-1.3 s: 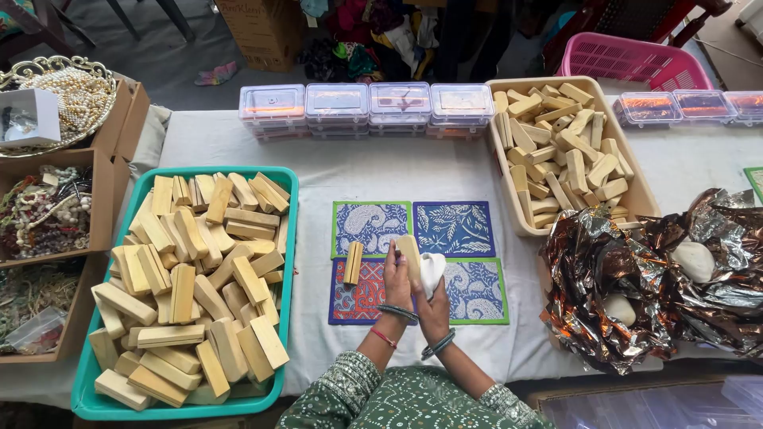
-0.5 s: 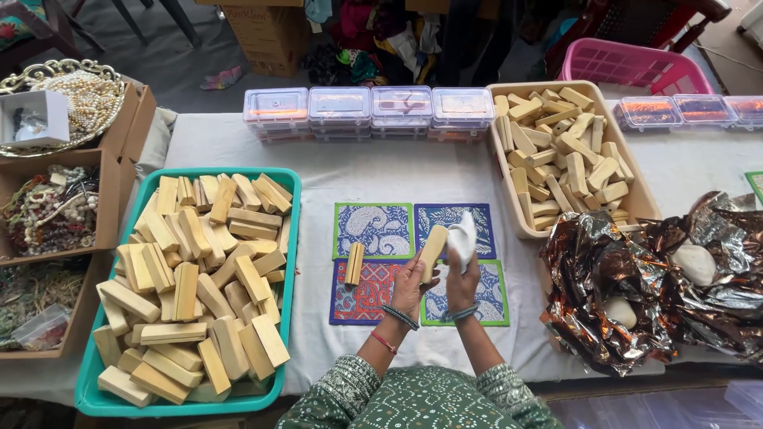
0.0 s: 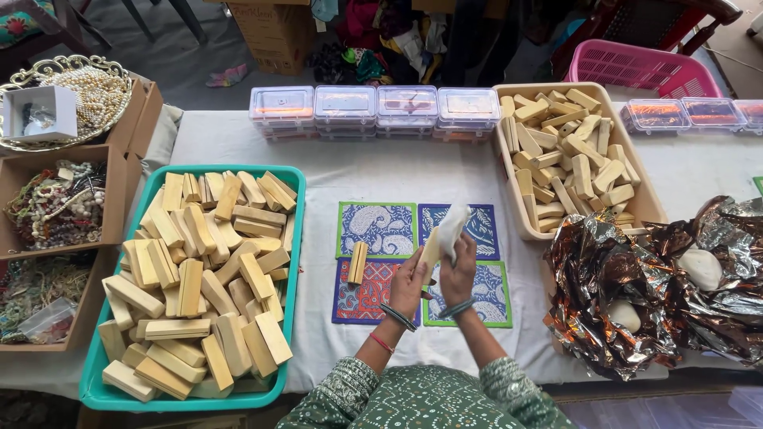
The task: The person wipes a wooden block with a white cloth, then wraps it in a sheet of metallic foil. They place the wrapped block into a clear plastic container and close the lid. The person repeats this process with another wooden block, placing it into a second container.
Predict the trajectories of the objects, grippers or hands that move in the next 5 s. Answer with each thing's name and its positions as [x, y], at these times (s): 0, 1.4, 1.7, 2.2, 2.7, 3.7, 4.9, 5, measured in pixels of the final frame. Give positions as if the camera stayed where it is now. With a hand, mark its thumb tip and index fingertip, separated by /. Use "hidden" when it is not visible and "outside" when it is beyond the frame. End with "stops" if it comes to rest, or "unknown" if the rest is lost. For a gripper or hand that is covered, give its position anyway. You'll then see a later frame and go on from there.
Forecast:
pale wooden block: [430, 254] [402, 248] hidden hidden hidden [422, 285] [414, 266] [424, 260]
white cloth: [452, 230] [428, 256] [418, 237] [410, 247] [423, 238] [439, 243] [437, 284] [424, 282]
left hand: [424, 263]/[423, 247] [402, 249]/[402, 236] [402, 253]/[416, 245] [393, 251]/[411, 245] [411, 263]/[429, 258] [416, 259]/[431, 286] [408, 260]/[419, 259] [414, 262]/[430, 264]
right hand: [447, 252]/[449, 233] [416, 274]/[425, 262] [413, 262]/[416, 241] [413, 278]/[412, 258] [424, 266]/[426, 246] [433, 251]/[432, 244] [440, 285]/[439, 280] [417, 287]/[425, 275]

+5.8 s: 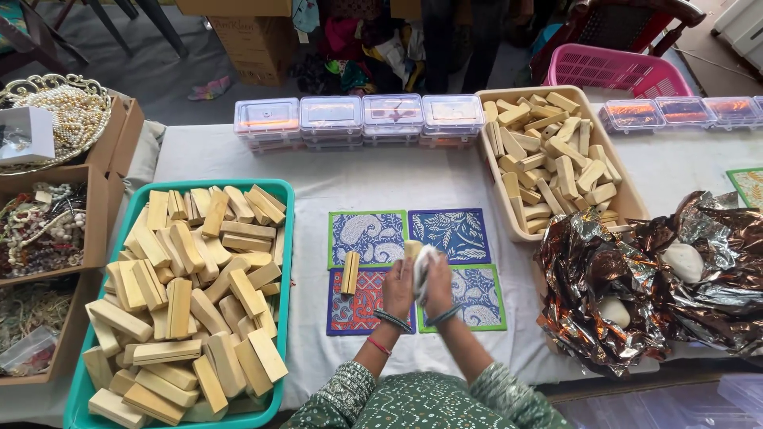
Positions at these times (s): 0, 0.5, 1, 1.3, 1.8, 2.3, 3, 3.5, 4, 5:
pale wooden block: [412, 256] [397, 266] [427, 258] [411, 257] [424, 260] [409, 264] [416, 291] [421, 279] [428, 287] [411, 264]
white cloth: [423, 269] [420, 283] [442, 259] [429, 277] [405, 277] [444, 269] [424, 254] [444, 253] [443, 258] [412, 289]
left hand: [410, 258]/[414, 269] [400, 255]/[396, 248] [427, 274]/[422, 254] [406, 267]/[408, 253] [408, 283]/[403, 270] [394, 261]/[389, 251] [410, 270]/[422, 273] [409, 271]/[418, 274] [421, 276]/[432, 285] [395, 268]/[410, 269]
right hand: [431, 255]/[426, 255] [418, 284]/[417, 271] [451, 256]/[442, 252] [428, 275]/[428, 271] [412, 284]/[409, 269] [443, 266]/[438, 258] [421, 259]/[425, 243] [444, 247]/[438, 247] [441, 253]/[439, 254] [417, 299]/[420, 273]

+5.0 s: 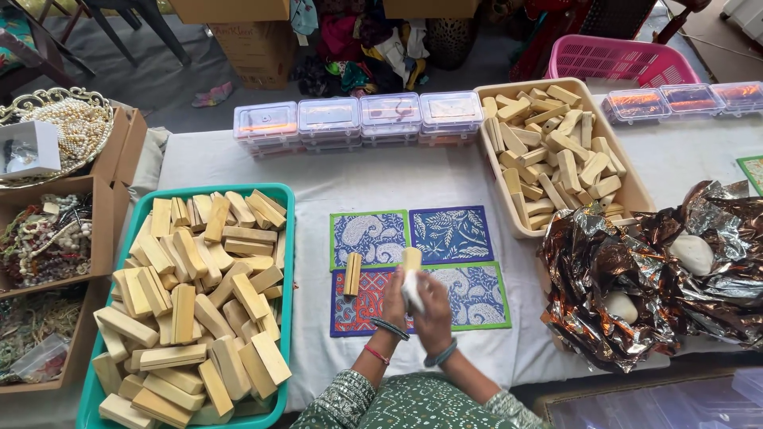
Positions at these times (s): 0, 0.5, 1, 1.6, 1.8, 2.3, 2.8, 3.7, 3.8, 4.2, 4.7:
pale wooden block: [411, 265] [420, 283] [426, 280] [401, 278] [386, 278] [373, 279] [373, 283] [362, 296] stops
white cloth: [412, 290] [432, 262] [441, 247] [489, 286] [495, 301] [485, 293] [498, 271] [501, 284] stops
left hand: [396, 268]/[411, 269] [409, 271]/[426, 271] [414, 267]/[432, 275] [406, 281]/[398, 275] [388, 281]/[379, 273] [382, 296]/[366, 273] [388, 282]/[374, 256] [421, 286]/[407, 268] [423, 290]/[411, 272] [414, 296]/[407, 284] [413, 296]/[408, 286]
right hand: [418, 299]/[419, 273] [433, 271]/[432, 254] [439, 259]/[437, 241] [487, 288]/[492, 276] [495, 295]/[502, 289] [483, 287]/[489, 284] [495, 280]/[509, 263] [586, 270]/[610, 264] [579, 269]/[603, 261] [612, 270]/[613, 270] [637, 271]/[639, 271]

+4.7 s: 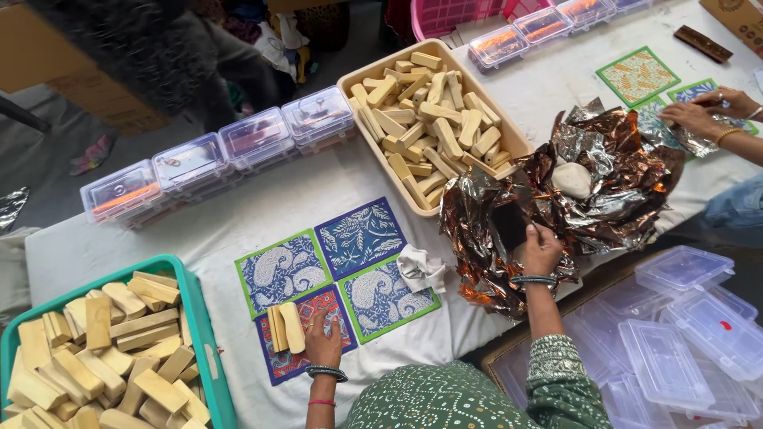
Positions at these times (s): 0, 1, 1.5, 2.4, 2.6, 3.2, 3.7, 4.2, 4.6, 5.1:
copper and silver foil sheet: [510, 226] [359, 267] [364, 278] [350, 277] [356, 282] [356, 285] [350, 286] [351, 288] [353, 277] [352, 274]
left hand: [334, 318]/[327, 309] [361, 310]/[318, 287] [367, 324]/[321, 279] [321, 273]/[325, 289] [325, 269]/[324, 282] [332, 269]/[329, 273] [329, 276]/[309, 274] [360, 296]/[348, 280] [362, 295]/[353, 275] [372, 297]/[356, 276]
right hand: [529, 224]/[531, 223] [394, 256]/[402, 266] [398, 256]/[400, 262] [397, 278]/[399, 283] [399, 287]/[403, 294] [393, 311]/[385, 286] [359, 303]/[349, 288] [367, 294]/[357, 283] [307, 326]/[288, 326] [311, 322]/[292, 320]

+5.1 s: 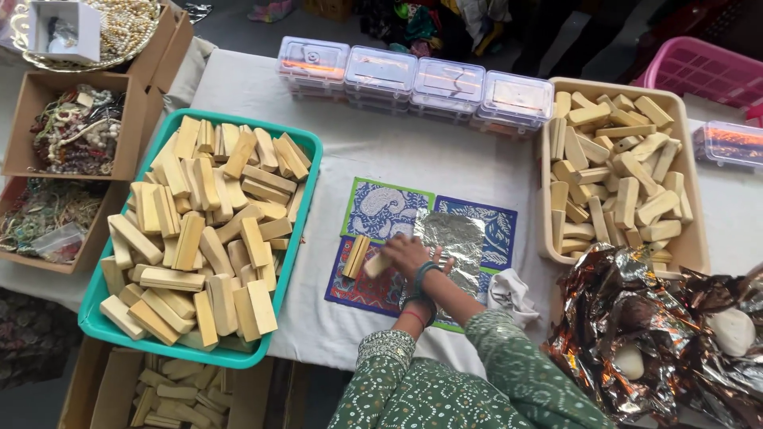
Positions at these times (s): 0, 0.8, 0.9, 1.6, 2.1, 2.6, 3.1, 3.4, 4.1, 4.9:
pale wooden block: [381, 261] [441, 236] [441, 237] [443, 237] hidden hidden hidden hidden hidden hidden
copper and silver foil sheet: [451, 254] [442, 266] [443, 266] [442, 265] [440, 274] [442, 272] [443, 271] [444, 270] [438, 267] [429, 268]
left hand: [454, 285]/[455, 258] [454, 290]/[450, 258] [454, 290]/[450, 258] [453, 288]/[450, 256] [453, 290]/[449, 257] [442, 280]/[437, 259] [441, 270]/[441, 242] [441, 274]/[442, 242] [424, 278]/[439, 247] [441, 306]/[464, 280]
right hand: [395, 269]/[381, 256] [449, 247]/[446, 229] [450, 248]/[446, 230] [457, 226]/[457, 217] [458, 251]/[454, 241] [461, 255]/[454, 245] [460, 261]/[457, 248] [472, 237]/[474, 232] [458, 251]/[462, 233] [452, 256]/[452, 242]

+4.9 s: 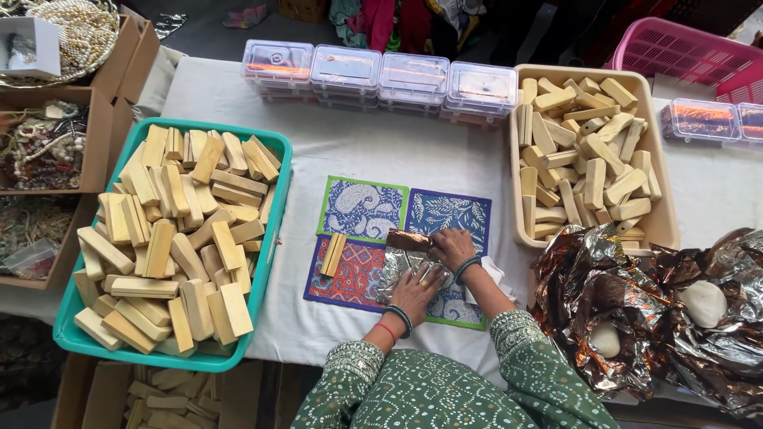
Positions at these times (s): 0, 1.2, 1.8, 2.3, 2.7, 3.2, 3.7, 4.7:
left hand: [423, 301]/[444, 274] [409, 230]/[414, 243] [411, 239]/[411, 242] [405, 258]/[408, 261] [439, 343]/[440, 317] [435, 346]/[442, 315] [432, 346]/[444, 315] [431, 349]/[437, 319]
right hand: [431, 250]/[431, 237] [433, 253]/[432, 242] [432, 249]/[427, 240] [426, 254]/[424, 244] [425, 256]/[426, 243] [425, 256]/[427, 242] [423, 269]/[425, 254] [422, 284]/[418, 271]

